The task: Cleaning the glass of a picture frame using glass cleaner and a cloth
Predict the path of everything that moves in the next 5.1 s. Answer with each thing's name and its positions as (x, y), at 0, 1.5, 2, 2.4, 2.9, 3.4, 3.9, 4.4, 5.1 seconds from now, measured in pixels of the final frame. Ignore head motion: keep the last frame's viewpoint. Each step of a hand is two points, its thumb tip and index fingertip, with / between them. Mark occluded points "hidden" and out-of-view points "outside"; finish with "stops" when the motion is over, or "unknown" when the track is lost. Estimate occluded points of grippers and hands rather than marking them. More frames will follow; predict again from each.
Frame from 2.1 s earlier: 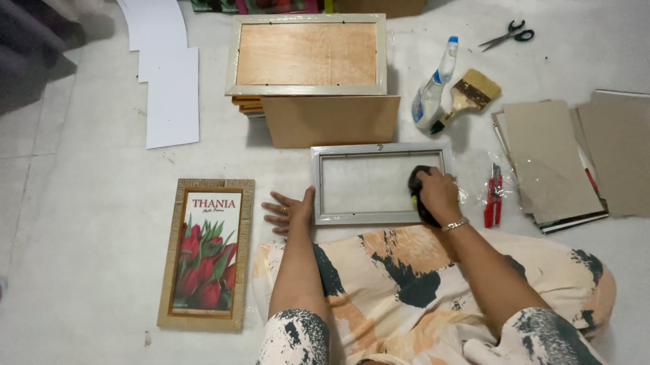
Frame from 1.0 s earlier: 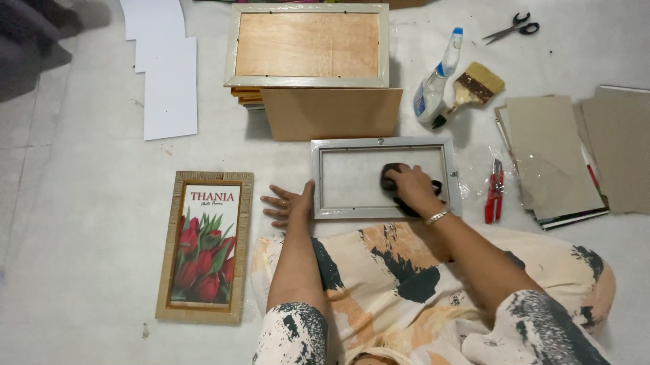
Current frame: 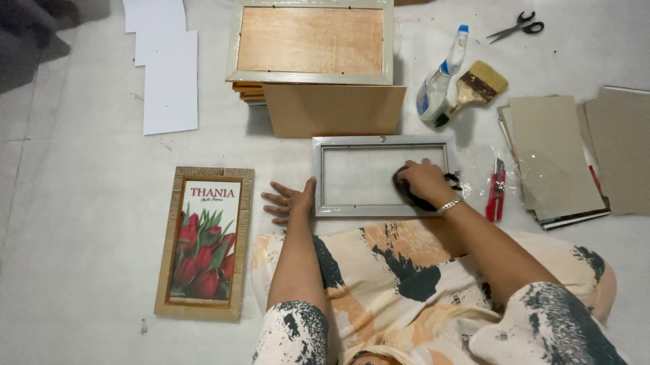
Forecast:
black cleaning cloth: (413, 188) (339, 188) (431, 191) (365, 188) (381, 186) (431, 184) (338, 190) (441, 186) (355, 190)
right hand: (413, 179)/(401, 181) (343, 192)/(330, 197) (440, 193)/(427, 196) (367, 189)/(358, 194) (381, 186)/(379, 196) (433, 185)/(427, 193) (331, 201)/(328, 201) (446, 186)/(438, 194) (361, 197)/(349, 192)

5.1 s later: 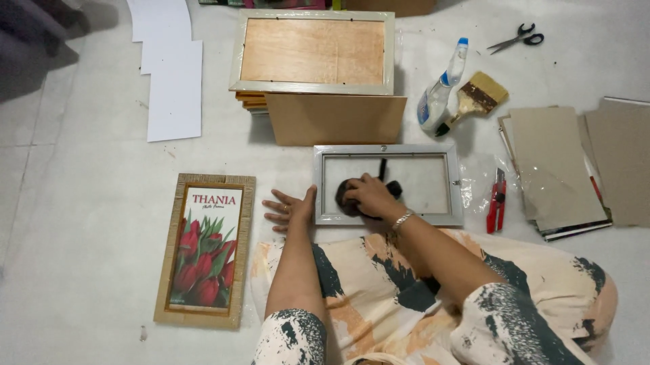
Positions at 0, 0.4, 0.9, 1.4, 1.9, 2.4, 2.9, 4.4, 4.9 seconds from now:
black cleaning cloth: (355, 198) (428, 188) (338, 188) (429, 184) (333, 176) (391, 180) (392, 180) (347, 178) (438, 192)
right hand: (362, 205)/(350, 200) (429, 190)/(418, 183) (337, 198)/(326, 180) (427, 185)/(427, 167) (329, 185)/(326, 163) (389, 186)/(380, 165) (389, 176)/(395, 163) (344, 181)/(337, 161) (440, 193)/(437, 174)

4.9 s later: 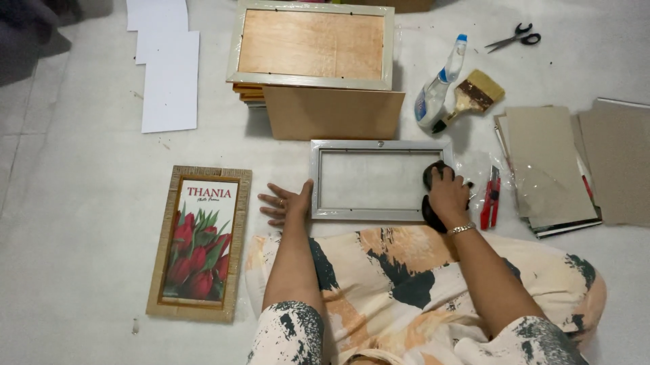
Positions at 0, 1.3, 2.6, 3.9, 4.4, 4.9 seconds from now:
black cleaning cloth: (436, 188) (416, 187) (352, 189) (336, 195) (425, 197) (394, 191)
right hand: (438, 189)/(435, 170) (413, 190)/(408, 173) (351, 187)/(338, 187) (334, 196)/(324, 200) (432, 197)/(419, 200) (394, 190)/(385, 193)

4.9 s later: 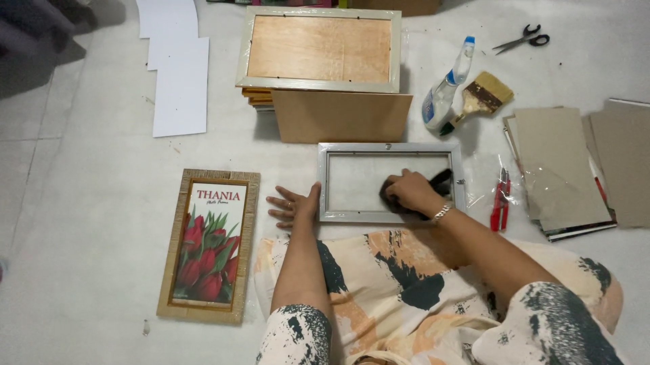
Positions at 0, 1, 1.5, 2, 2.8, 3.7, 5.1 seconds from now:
black cleaning cloth: (401, 195) (437, 204) (362, 200) (406, 196) (340, 185) (382, 186) (420, 183)
right hand: (401, 193)/(392, 196) (444, 202)/(432, 200) (356, 198)/(350, 197) (411, 196)/(402, 200) (338, 191)/(329, 180) (378, 193)/(376, 171) (416, 181)/(417, 162)

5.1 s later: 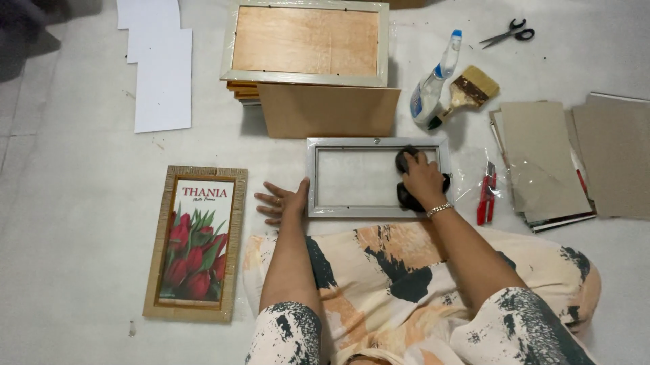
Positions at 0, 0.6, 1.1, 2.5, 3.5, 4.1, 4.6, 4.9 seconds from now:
black cleaning cloth: (410, 176) (385, 174) (335, 175) (334, 198) (351, 194) (371, 195) (399, 169) (406, 191)
right hand: (407, 174)/(407, 155) (383, 173)/(386, 160) (336, 177)/(323, 169) (335, 210)/(331, 204) (346, 202)/(343, 201) (370, 200)/(362, 195) (390, 163)/(386, 155) (402, 196)/(396, 184)

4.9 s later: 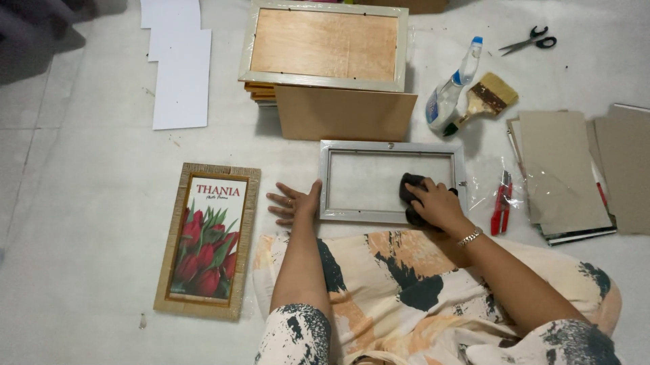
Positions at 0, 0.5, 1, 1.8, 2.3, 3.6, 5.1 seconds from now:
black cleaning cloth: (417, 197) (421, 190) (423, 182) (424, 201) (352, 193) (338, 186) (399, 176)
left hand: (319, 180)/(277, 186) (318, 180)/(276, 186) (318, 180)/(276, 186) (315, 181)/(280, 184) (347, 202)/(338, 194) (310, 183)/(307, 182) (321, 182)/(315, 183)
right hand: (414, 201)/(408, 189) (417, 181)/(428, 167) (428, 164)/(444, 157) (421, 215)/(427, 191) (356, 204)/(346, 193) (345, 200)/(337, 185) (397, 192)/(399, 169)

